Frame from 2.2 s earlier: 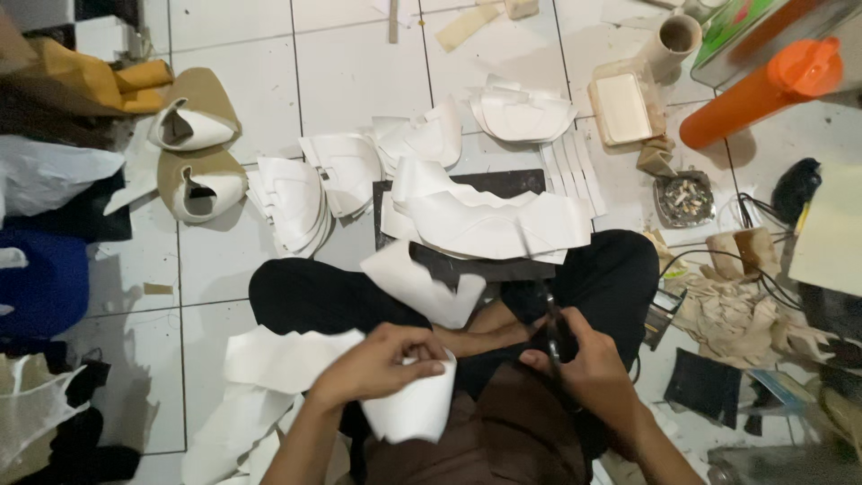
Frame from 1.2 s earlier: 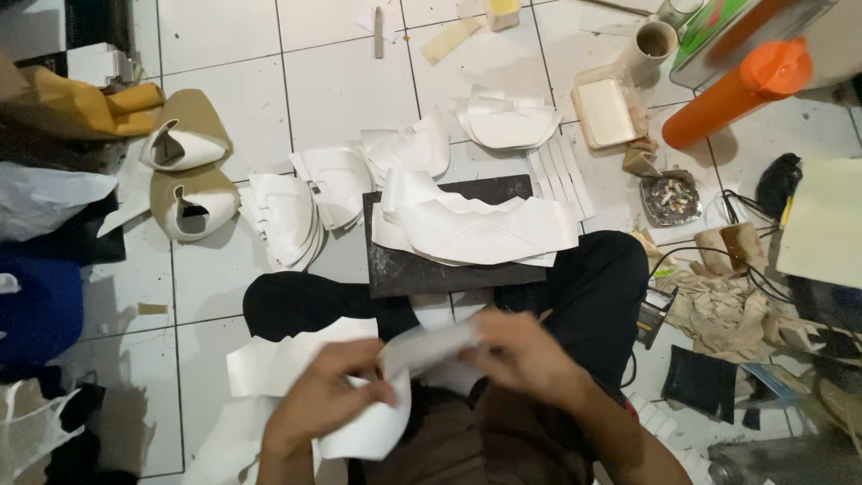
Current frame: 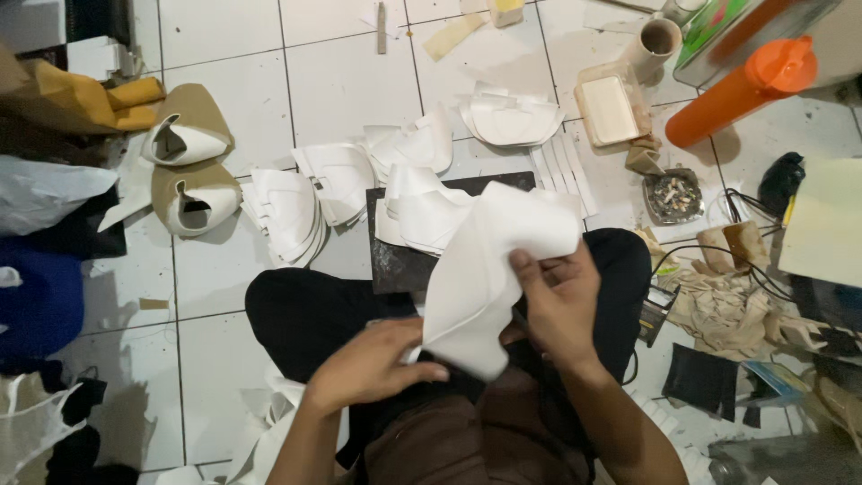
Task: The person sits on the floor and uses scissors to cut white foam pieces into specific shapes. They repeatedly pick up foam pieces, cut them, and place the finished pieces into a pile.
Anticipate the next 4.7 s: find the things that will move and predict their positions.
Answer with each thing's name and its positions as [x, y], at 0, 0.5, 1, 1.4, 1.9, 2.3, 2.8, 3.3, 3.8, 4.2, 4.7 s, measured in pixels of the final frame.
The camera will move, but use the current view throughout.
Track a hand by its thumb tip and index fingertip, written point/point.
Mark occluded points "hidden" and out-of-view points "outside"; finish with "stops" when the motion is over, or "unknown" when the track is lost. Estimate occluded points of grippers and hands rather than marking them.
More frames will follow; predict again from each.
large black scissors: [545, 353] [539, 349] [582, 377] [523, 385] [513, 386] [514, 382] [530, 395] [536, 389] [542, 383] [542, 383] hidden
white foam piece: [488, 269] [411, 311] [398, 252] [488, 325] [459, 298] [475, 328] [459, 321] [466, 344] [492, 209] [472, 217] [483, 219]
white foam piece: [321, 383] [323, 409] [316, 404] [393, 358] [406, 350] [395, 355] [355, 370] [373, 394] [361, 367] [387, 361] [477, 269]
left hand: [449, 383]/[451, 357] [373, 339]/[370, 343] [374, 298]/[325, 331] [441, 333]/[427, 345] [430, 342]/[421, 343] [432, 345]/[441, 333] [437, 330]/[441, 322] [385, 329]/[396, 326] [352, 317]/[361, 310] [372, 362]/[383, 364] [436, 253]/[431, 238]
right hand: [518, 260]/[538, 235] [538, 375]/[567, 372] [586, 408]/[597, 395] [552, 436]/[518, 422] [543, 431]/[507, 425] [557, 433]/[529, 426] [527, 440]/[527, 421] [508, 444]/[544, 315] [526, 239]/[529, 235] [541, 234]/[541, 224] [456, 347]/[449, 322]

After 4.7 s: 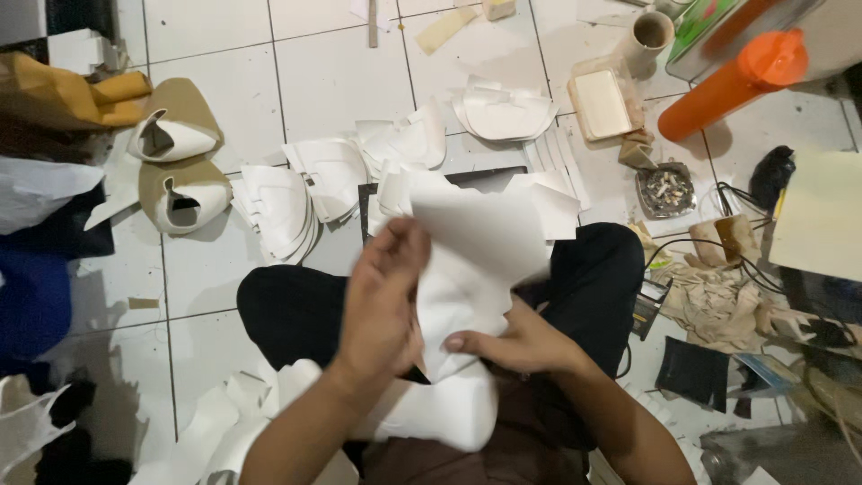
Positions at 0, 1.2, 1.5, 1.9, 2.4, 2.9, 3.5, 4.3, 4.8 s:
large black scissors: hidden [557, 389] [574, 426] [517, 395] [506, 385] [501, 388] [510, 371] [524, 380] [524, 380]
white foam piece: [471, 267] [432, 316] [419, 332] [426, 322] [421, 299] [418, 303] [441, 322] [480, 215] [482, 220]
white foam piece: [434, 410] [406, 387] [382, 395] [378, 379] [381, 367] [381, 373] [329, 353] [375, 421] [445, 333]
left hand: [430, 250]/[425, 235] [409, 360]/[388, 365] [395, 382]/[387, 365] [403, 375]/[397, 364] [409, 369]/[401, 339] [410, 369]/[391, 359] [434, 454]/[443, 437] [369, 389]/[377, 354] [393, 358]/[349, 286]
right hand: [451, 345]/[444, 319] [572, 425]/[574, 404] [582, 442]/[546, 401] [543, 430]/[535, 439] [519, 412]/[515, 431] [508, 432]/[517, 423] [513, 379]/[509, 376] [521, 250]/[513, 249] [458, 374]/[457, 364]

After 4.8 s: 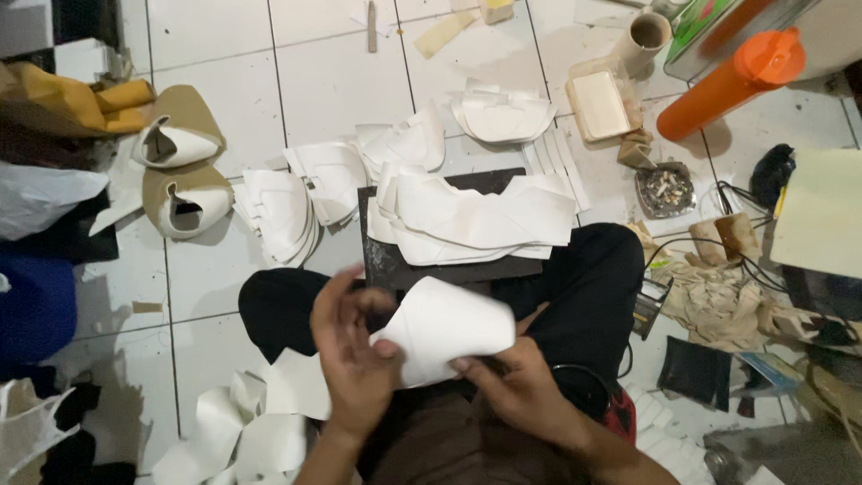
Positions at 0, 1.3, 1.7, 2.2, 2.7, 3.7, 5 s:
large black scissors: [572, 384] [472, 362] [476, 357] [468, 351] [491, 349] [644, 309] [513, 331]
white foam piece: [444, 330] [395, 258] [390, 260] [382, 259] [414, 284] [476, 217] [477, 216]
white foam piece: hidden [392, 325] [395, 328] [412, 332] [406, 353] [440, 315] [407, 305]
left hand: [390, 353]/[347, 283] [371, 283]/[371, 289] [365, 289]/[382, 263] [372, 292]/[396, 269] [381, 293]/[412, 280] [453, 274]/[467, 237] [366, 312]/[409, 287]
right hand: [457, 370]/[457, 361] [474, 416]/[493, 375] [478, 414]/[507, 381] [470, 403]/[489, 355] [511, 395]/[520, 354] [627, 346]/[608, 349] [480, 379]/[496, 334]

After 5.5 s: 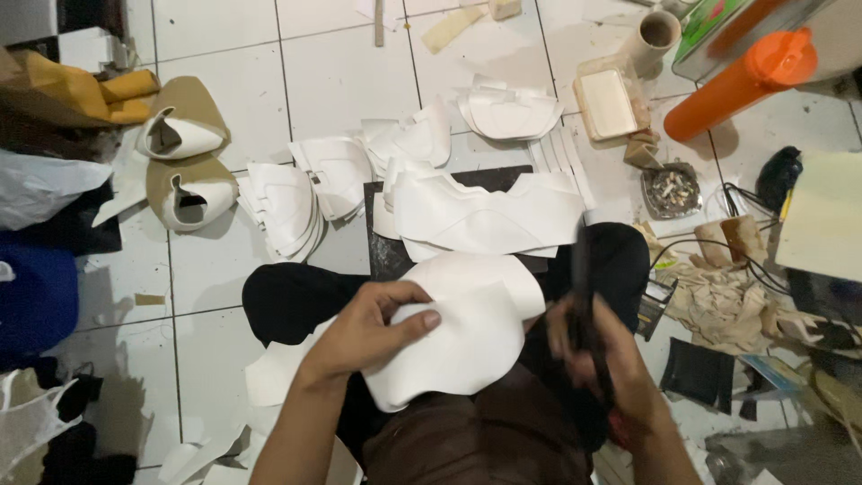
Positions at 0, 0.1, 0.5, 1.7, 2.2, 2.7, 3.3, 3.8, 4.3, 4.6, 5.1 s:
large black scissors: [585, 317] [559, 372] [550, 382] [552, 306] [524, 324] [546, 281] [656, 276] [553, 364] [512, 350] [534, 361] [546, 370]
white foam piece: [485, 276] [466, 279] [478, 300] [474, 312] [484, 332] [481, 222] stops
white foam piece: [451, 350] [441, 361] [422, 371] [338, 351] [339, 382] [401, 376] [524, 338] [434, 284] [443, 265] [449, 287] [413, 286]
white foam piece: hidden hidden hidden hidden hidden [272, 375] [289, 432] [434, 337] [432, 344] [426, 363] [434, 367]
left hand: [439, 324]/[440, 329] [439, 345]/[441, 344] [431, 353]/[432, 345] [444, 383]/[458, 368] [429, 438]/[436, 413] [377, 377]/[364, 316] [459, 395]/[451, 319] [405, 303]/[408, 312] [432, 325]/[424, 296] [424, 332]/[415, 314] [428, 338]/[434, 332]
right hand: [574, 380]/[559, 323] [591, 420]/[549, 375] [579, 407]/[548, 434] [536, 342]/[538, 332] [496, 341]/[517, 315] [524, 281]/[556, 284] [533, 307]/[593, 293] [551, 428]/[538, 368] [517, 408]/[538, 356] [546, 419]/[572, 391] [563, 386]/[541, 404]

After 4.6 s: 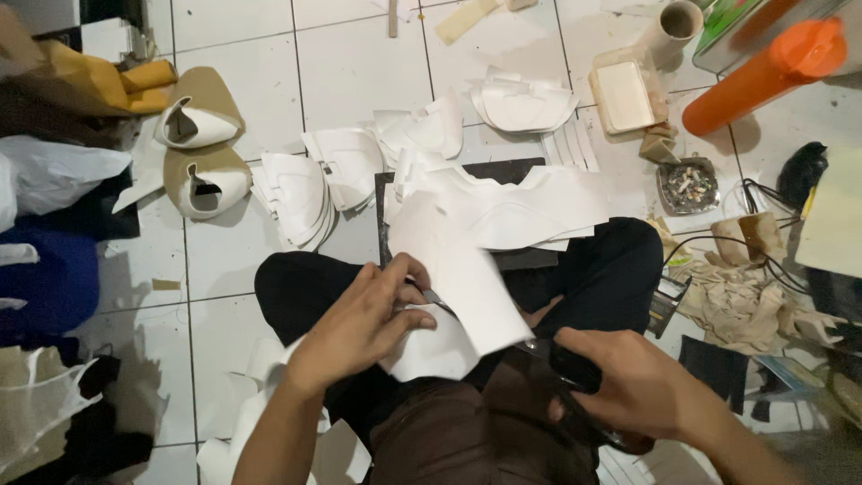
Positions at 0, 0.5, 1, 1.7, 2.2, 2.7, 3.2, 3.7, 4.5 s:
large black scissors: [541, 353] [553, 361] [550, 357] [556, 371] [543, 367] [543, 367] [543, 367] [554, 371] [495, 370]
white foam piece: [458, 269] [418, 267] [419, 267] [443, 304] [485, 219] stops
white foam piece: [434, 350] [441, 355] [443, 359] [377, 377] [381, 337] [470, 266] [481, 298] [429, 280] [429, 271]
white foam piece: hidden hidden hidden hidden hidden [324, 352] [405, 398] [384, 366] [403, 350]
left hand: [432, 320]/[424, 302] [436, 326]/[442, 321] [438, 334]/[439, 328] [351, 340]/[376, 328] [338, 325]/[355, 322] [430, 261]/[439, 268] [433, 354]/[460, 314] [402, 285]/[394, 297] [416, 311]/[415, 300]
right hand: [552, 410]/[579, 384] [570, 378]/[548, 395] [578, 394]/[567, 395] [556, 418]/[573, 366] [527, 231]/[542, 254] [442, 381]/[442, 343] [560, 284]/[528, 224] [590, 424]/[593, 401] [487, 419]/[507, 401]

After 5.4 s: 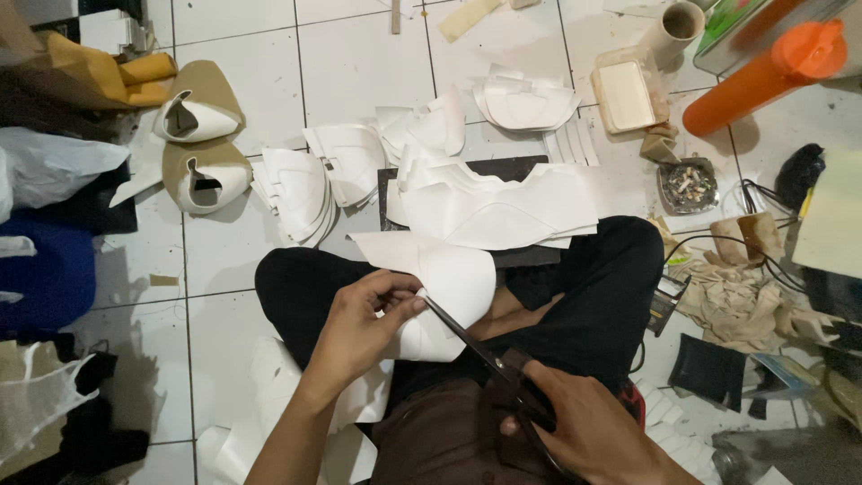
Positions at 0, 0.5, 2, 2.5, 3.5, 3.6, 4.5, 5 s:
large black scissors: [504, 369] [509, 367] [545, 362] [545, 362] [556, 371] stops
white foam piece: [442, 269] [433, 263] [458, 291] [530, 190] stops
white foam piece: [415, 339] [424, 340] [374, 404] [457, 313] [458, 322] [463, 312] [489, 306] [483, 311]
white foam piece: hidden hidden hidden [391, 405] [387, 395] [391, 387] [390, 379] [390, 371]
left hand: [425, 309]/[425, 297] [432, 315]/[427, 297] [350, 308]/[357, 267] [436, 289]/[449, 278] [443, 319]/[446, 311] [460, 329]/[471, 305] [437, 380]/[415, 341] [438, 374]/[412, 330]
right hand: [501, 428]/[508, 395] [506, 428]/[527, 398] [518, 289]/[542, 260] [512, 303]/[497, 259] [578, 423]/[587, 389] [584, 422]/[579, 385] [596, 389]/[561, 420] [594, 388]/[562, 412]

